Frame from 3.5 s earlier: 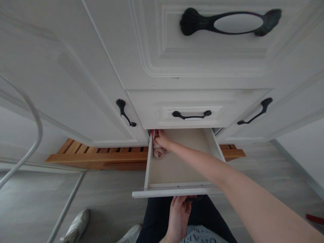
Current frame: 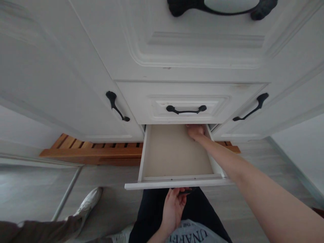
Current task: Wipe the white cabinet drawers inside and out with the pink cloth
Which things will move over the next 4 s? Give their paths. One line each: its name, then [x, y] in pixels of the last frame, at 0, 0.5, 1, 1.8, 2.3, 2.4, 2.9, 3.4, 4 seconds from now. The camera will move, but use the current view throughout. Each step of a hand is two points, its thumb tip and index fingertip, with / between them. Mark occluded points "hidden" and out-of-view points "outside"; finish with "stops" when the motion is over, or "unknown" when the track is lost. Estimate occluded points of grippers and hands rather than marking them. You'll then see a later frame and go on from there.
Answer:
pink cloth: [192, 132] [160, 132] [171, 142] [196, 165] [171, 131] [167, 139] [180, 168] [187, 128] [200, 170]
right hand: [186, 128]/[186, 128] [154, 129]/[153, 128] unknown

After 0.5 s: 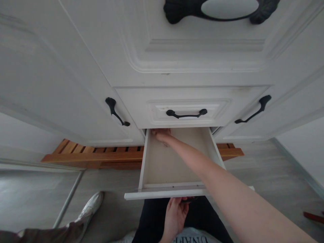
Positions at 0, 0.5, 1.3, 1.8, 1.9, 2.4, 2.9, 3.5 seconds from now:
pink cloth: [162, 135] [173, 146] [199, 169] [173, 134] [169, 143] [182, 173] [189, 130] [204, 175]

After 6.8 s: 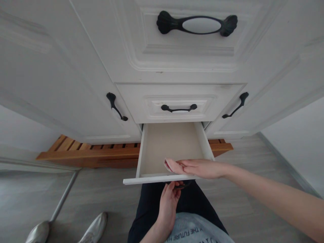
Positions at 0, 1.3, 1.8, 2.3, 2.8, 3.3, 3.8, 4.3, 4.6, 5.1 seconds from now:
pink cloth: [175, 166] [182, 173] [225, 176] [215, 160] [206, 143] [206, 135] [198, 129] [193, 125] [174, 130] [155, 135]
white drawer with black handle: hidden [176, 157] [175, 157] [177, 150] [175, 140] [174, 132] stops
right hand: [181, 170]/[172, 173] [177, 188]/[169, 185] [217, 179]/[213, 178] [209, 166]/[209, 162] [203, 150]/[204, 143] [207, 137]/[215, 130] [197, 133]/[205, 126] [186, 131]/[193, 123] [166, 134]/[164, 125] [144, 140]/[136, 133]

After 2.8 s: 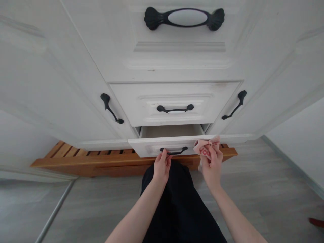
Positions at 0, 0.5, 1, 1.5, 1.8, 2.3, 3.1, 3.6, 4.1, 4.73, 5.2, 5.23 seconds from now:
pink cloth: [207, 146] [207, 138] [198, 132] [192, 128] [172, 133] [153, 139] [185, 142] [184, 137] [161, 130] [209, 129] [201, 139] [201, 139]
white drawer with black handle: [173, 143] [172, 136] stops
left hand: [166, 149]/[166, 152] [165, 138]/[166, 140] [165, 136]/[165, 139] [165, 136]/[166, 139] [161, 155]/[165, 155] [158, 161]/[163, 158] [159, 160]/[164, 157] [160, 160]/[165, 157] [160, 160]/[165, 157] [161, 160]/[167, 157] stops
right hand: [204, 155]/[205, 146] [208, 140]/[216, 132] [196, 136]/[205, 128] [185, 134]/[192, 125] [164, 137]/[162, 128] [141, 145]/[133, 137] [180, 147]/[171, 145] [182, 144]/[177, 142] [157, 137]/[145, 135] [201, 135]/[195, 133] [195, 142]/[190, 137] [195, 143]/[190, 138]

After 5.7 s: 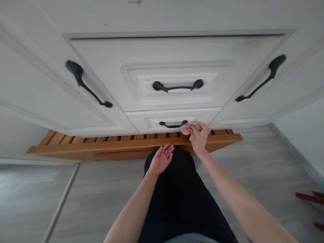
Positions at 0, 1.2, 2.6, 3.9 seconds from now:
pink cloth: [194, 128] hidden [215, 166] [200, 178]
left hand: [163, 147]/[169, 144] [164, 146]/[170, 142] [185, 159]/[201, 162] [173, 145]/[172, 142]

